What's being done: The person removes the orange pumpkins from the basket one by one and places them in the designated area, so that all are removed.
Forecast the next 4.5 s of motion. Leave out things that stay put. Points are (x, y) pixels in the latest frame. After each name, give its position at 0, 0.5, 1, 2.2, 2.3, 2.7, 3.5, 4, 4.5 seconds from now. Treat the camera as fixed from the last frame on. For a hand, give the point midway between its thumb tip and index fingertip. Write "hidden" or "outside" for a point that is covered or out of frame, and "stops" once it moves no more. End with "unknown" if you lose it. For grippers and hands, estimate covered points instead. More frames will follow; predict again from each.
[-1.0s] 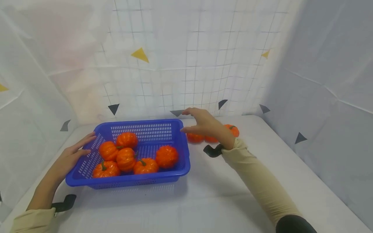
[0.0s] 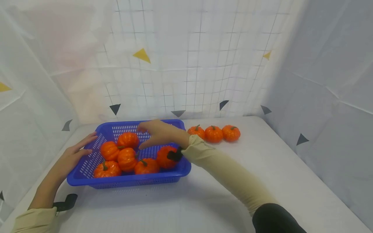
small orange pumpkin: (127, 159) (127, 159) (127, 159) (131, 152) (131, 151) (130, 146) (137, 138) (150, 135) (160, 135)
right hand: (142, 142) (132, 148) (131, 155) (131, 150) (131, 149) (131, 147) (136, 138) (148, 135) (158, 134)

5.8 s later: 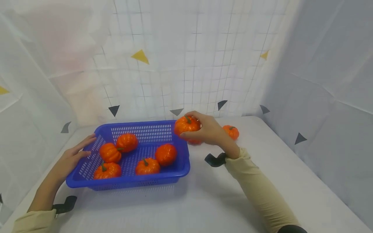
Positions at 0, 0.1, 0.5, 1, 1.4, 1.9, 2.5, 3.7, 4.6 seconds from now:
small orange pumpkin: (187, 127) (188, 127) (192, 129) (196, 135) (197, 140) (197, 147) (197, 149) (200, 147) (200, 147)
right hand: (186, 126) (187, 126) (191, 128) (196, 134) (197, 139) (198, 145) (199, 149) (170, 140) (155, 155)

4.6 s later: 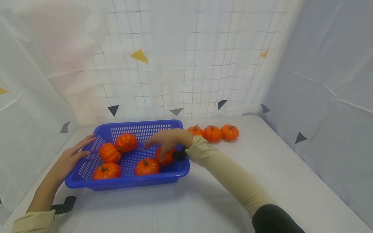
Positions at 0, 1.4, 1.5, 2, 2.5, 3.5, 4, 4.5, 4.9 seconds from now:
small orange pumpkin: (147, 168) (144, 168) (144, 168) (142, 165) (139, 157) (152, 142) (164, 140) (176, 138) (185, 137)
right hand: (155, 155) (149, 166) (148, 167) (146, 163) (143, 155) (154, 141) (167, 139) (177, 136) (187, 136)

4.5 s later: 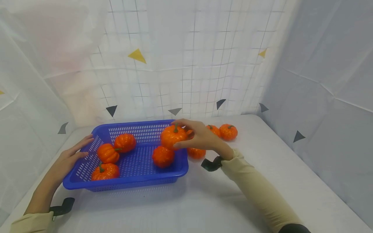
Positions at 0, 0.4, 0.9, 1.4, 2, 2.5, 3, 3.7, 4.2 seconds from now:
small orange pumpkin: (174, 138) (184, 137) (196, 138) (204, 138) (213, 140) (216, 143) (216, 146) stops
right hand: (176, 136) (185, 136) (197, 137) (207, 137) (216, 140) (220, 141) (220, 144) (219, 147) (220, 140)

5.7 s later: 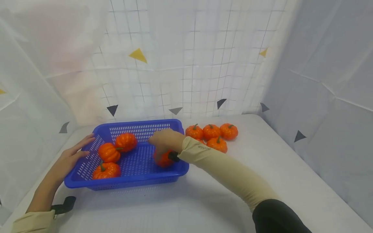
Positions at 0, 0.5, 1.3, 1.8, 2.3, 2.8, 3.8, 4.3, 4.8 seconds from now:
small orange pumpkin: (164, 157) (163, 157) (162, 156) (162, 155) (160, 155) (156, 155) (163, 146) (171, 140) (184, 134)
right hand: (159, 156) (167, 160) (163, 156) (164, 156) (159, 156) (154, 156) (163, 143) (172, 140) (186, 135)

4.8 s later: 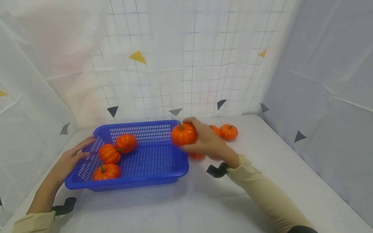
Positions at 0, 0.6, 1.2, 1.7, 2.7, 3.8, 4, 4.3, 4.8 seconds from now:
small orange pumpkin: (184, 135) (196, 133) (206, 127) (219, 126) (233, 134) (235, 143) (235, 144) (235, 144) (235, 147)
right hand: (185, 136) (197, 133) (208, 127) (221, 126) (235, 135) (238, 143) (237, 145) (237, 145) (234, 134)

